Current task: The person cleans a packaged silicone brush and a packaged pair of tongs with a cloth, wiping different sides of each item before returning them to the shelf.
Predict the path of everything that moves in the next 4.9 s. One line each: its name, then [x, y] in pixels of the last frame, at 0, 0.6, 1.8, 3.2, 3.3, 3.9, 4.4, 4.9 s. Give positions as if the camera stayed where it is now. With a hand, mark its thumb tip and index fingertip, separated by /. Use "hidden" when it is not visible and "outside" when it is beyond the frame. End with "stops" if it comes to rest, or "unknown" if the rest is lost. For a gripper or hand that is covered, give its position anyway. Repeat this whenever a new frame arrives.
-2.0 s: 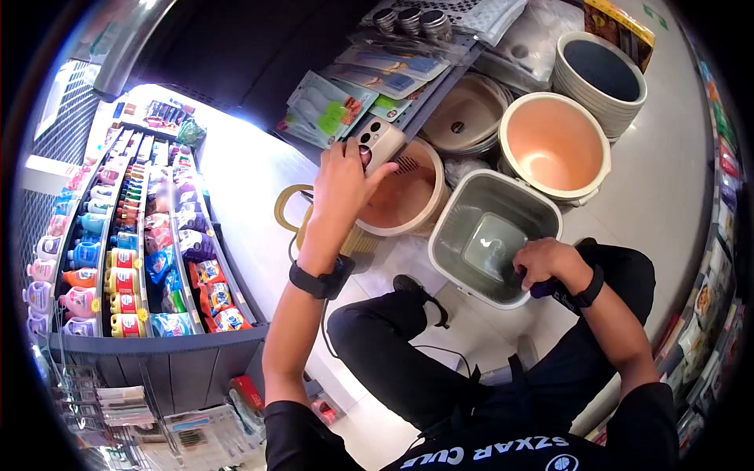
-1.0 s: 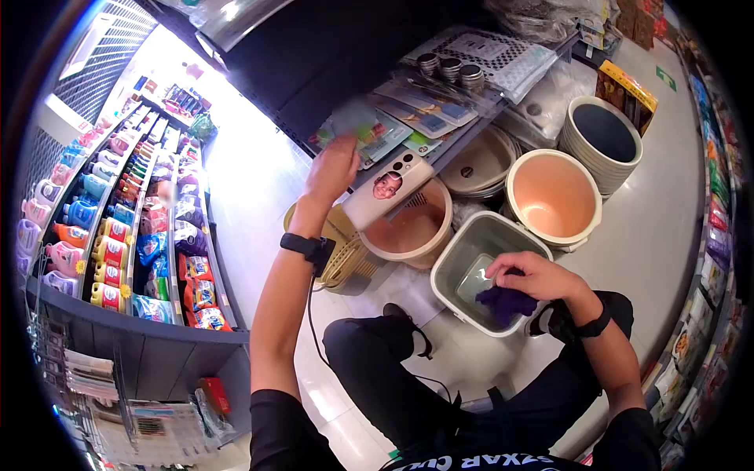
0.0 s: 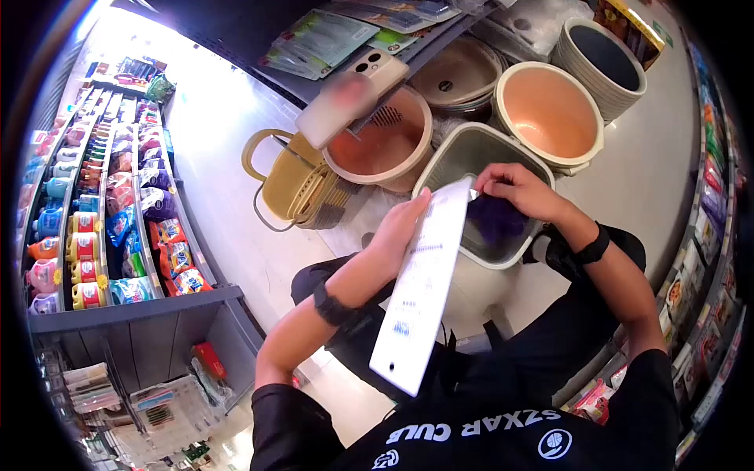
purple cloth: [496, 219] [490, 181] [455, 172] [445, 162] [452, 147] [442, 168] [443, 176] [442, 178]
mint package of green-tipped utensils: [422, 283] [426, 231] [460, 239] [454, 202] [452, 202] [439, 193] [432, 188] [436, 186]
left hand: [428, 193]/[443, 215] [437, 177]/[473, 174] [423, 173]/[465, 177] [414, 156]/[459, 155] [414, 154]/[461, 152] [397, 149]/[446, 146] [389, 143]/[449, 137] [397, 142]/[450, 140]
right hand: [485, 188]/[479, 192] [500, 156]/[499, 146] [454, 194]/[452, 175] [466, 195]/[454, 159] [469, 182]/[462, 143] [464, 200]/[454, 169] [462, 207]/[452, 183] [467, 199]/[454, 175]

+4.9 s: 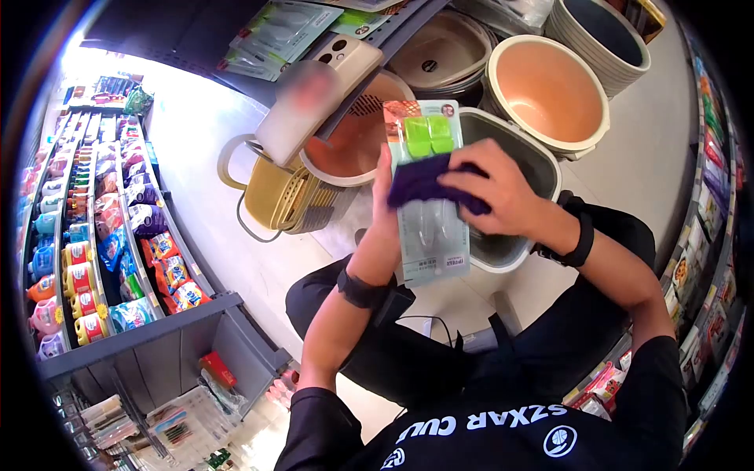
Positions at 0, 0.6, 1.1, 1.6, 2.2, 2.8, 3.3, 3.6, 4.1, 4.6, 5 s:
purple cloth: [434, 184] [456, 151] [446, 151] [453, 163] [446, 159] [456, 146] [450, 136] [453, 162] [463, 150] [467, 136] [454, 164]
mint package of green-tipped utensils: [428, 194] [457, 211] [453, 215] [453, 216] [444, 213] [448, 201] [444, 188] [440, 193] [452, 207] [452, 200] [455, 201]
left hand: [377, 144]/[440, 136] [425, 159]/[473, 156] [410, 158]/[464, 152] [421, 167]/[466, 157] [415, 161]/[462, 154] [420, 149]/[463, 152] [398, 144]/[451, 139] [411, 142]/[460, 144] [436, 155]/[473, 161] [427, 153]/[465, 155] [426, 159]/[467, 158]
right hand: [465, 205]/[447, 180] [472, 165]/[455, 139] [471, 176]/[459, 155] [470, 181]/[458, 161] [469, 189]/[461, 172] [481, 163]/[464, 145] [468, 166]/[453, 143] [469, 187]/[452, 168] [475, 166]/[454, 141] [484, 153]/[471, 123] [474, 177]/[456, 152]

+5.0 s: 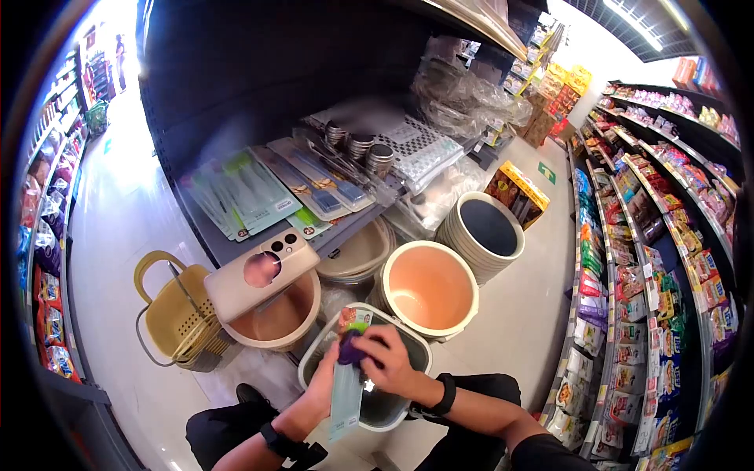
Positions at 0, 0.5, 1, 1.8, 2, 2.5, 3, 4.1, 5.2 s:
purple cloth: [352, 349] [359, 376] [351, 351] [379, 349] [366, 342] [351, 367] [340, 383] [338, 403] [383, 335]
mint package of green-tipped utensils: [348, 374] [353, 381] [335, 368] [348, 380] [336, 380] [343, 371] [340, 360] [323, 360] [257, 293]
left hand: [328, 341]/[360, 343] [325, 343]/[361, 341] [307, 331]/[348, 327] [344, 344]/[366, 345] [334, 344]/[360, 342] [325, 342]/[353, 343] [314, 331]/[354, 337] [289, 323]/[333, 322] [203, 204]/[284, 224]
right hand: [365, 359]/[355, 340] [368, 381]/[355, 374] [351, 370]/[344, 350] [387, 358]/[383, 347] [369, 351]/[367, 335] [361, 382]/[342, 373] [352, 395]/[338, 391] [346, 423]/[336, 420] [392, 349]/[386, 336]

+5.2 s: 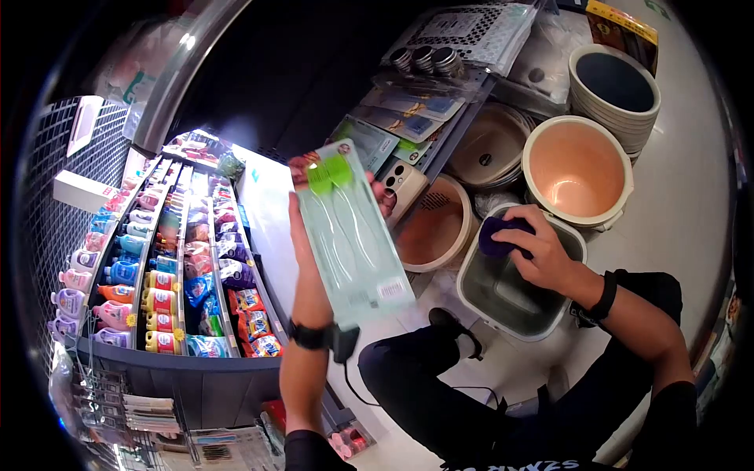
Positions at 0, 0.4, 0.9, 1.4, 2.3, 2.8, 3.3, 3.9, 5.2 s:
purple cloth: [501, 237] [501, 242] [501, 242] [503, 244] [499, 243] [501, 244] [501, 245] [497, 250] [491, 275]
mint package of green-tipped utensils: [349, 232] [341, 152] [373, 152] stops
packaged blue silicone brush: [397, 122] [397, 122] [397, 122] [397, 117] [364, 145] [340, 151] [279, 217] [375, 344] [496, 300]
left hand: [290, 192]/[361, 170] [296, 138]/[314, 127] [414, 152]/[403, 122] [406, 138]/[407, 128] [356, 163]/[347, 180] [313, 171]/[326, 171] [243, 266]/[252, 266] [312, 399]/[316, 402] [456, 350]/[495, 301]
right hand: [517, 251]/[500, 237] [516, 258]/[499, 244] [514, 259]/[499, 246] [517, 262]/[501, 247] [514, 260]/[498, 246] [516, 259]/[500, 247] [516, 260]/[500, 248] [513, 262]/[495, 254] [502, 289]/[487, 284]

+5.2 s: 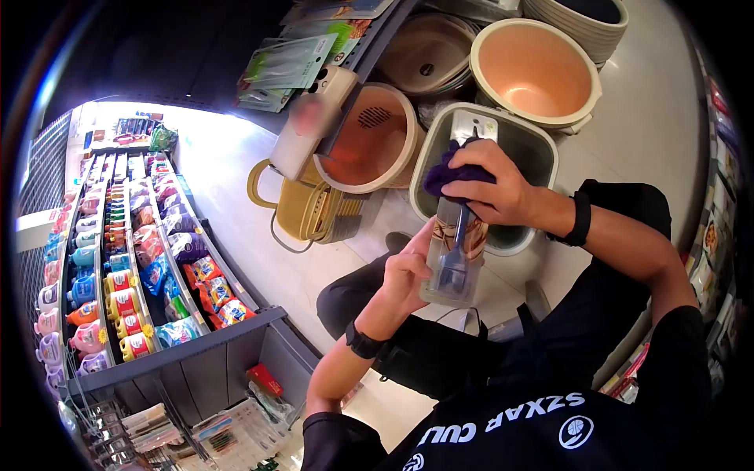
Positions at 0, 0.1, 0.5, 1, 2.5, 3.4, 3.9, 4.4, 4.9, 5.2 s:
purple cloth: [454, 178] [453, 178] [473, 103] [445, 151] [460, 124] [444, 151] [433, 220] [440, 209] [445, 174] [427, 185]
packaged blue silicone brush: [462, 210] [462, 208] [454, 176] [440, 161] [454, 170] [441, 160] [405, 155] [404, 159] [445, 166] [434, 159]
left hand: [425, 276]/[462, 211] [436, 272]/[470, 207] [439, 200]/[462, 184] [413, 183]/[453, 180] [425, 179]/[467, 182] [414, 171]/[452, 169] [379, 166]/[422, 152] [377, 166]/[420, 151] [418, 174]/[450, 166] [410, 181]/[438, 166]
right hand: [469, 195]/[450, 188] [469, 197]/[449, 192] [485, 118]/[472, 95] [460, 163]/[439, 148] [483, 116]/[466, 103] [464, 167]/[445, 153] [460, 228]/[438, 226] [461, 211]/[442, 210] [465, 176]/[444, 157] [449, 209]/[420, 189]

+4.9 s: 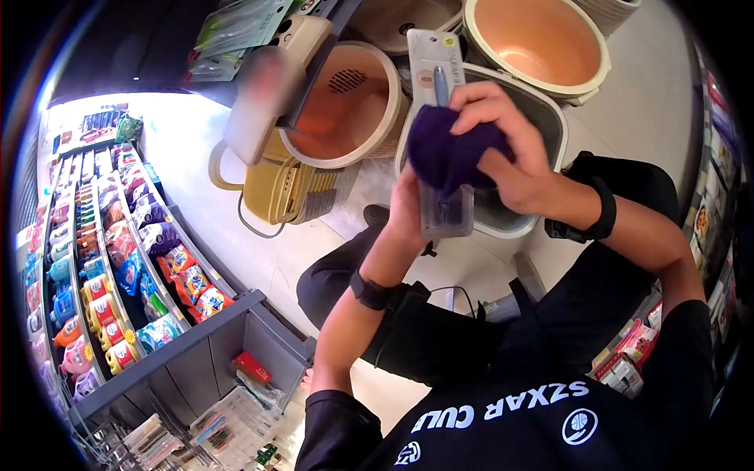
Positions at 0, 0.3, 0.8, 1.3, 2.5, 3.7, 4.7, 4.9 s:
purple cloth: [452, 148] [426, 161] [459, 73] [462, 71] [425, 175] [436, 119] [480, 58] [481, 55]
packaged blue silicone brush: [441, 135] [427, 127] [455, 137] [455, 140] [403, 126] [439, 139] [200, 45] [211, 41]
left hand: [407, 146]/[446, 136] [398, 155]/[432, 135] [420, 153]/[470, 153] [420, 150]/[468, 152] [379, 144]/[426, 134] [409, 154]/[459, 154] [163, 62]/[218, 15] [182, 53]/[216, 20]
right hand: [476, 151]/[454, 126] [451, 191]/[418, 167] [480, 90]/[460, 78] [484, 85]/[466, 70] [458, 194]/[443, 189] [475, 136]/[449, 121] [504, 84]/[484, 58] [508, 85]/[488, 60]

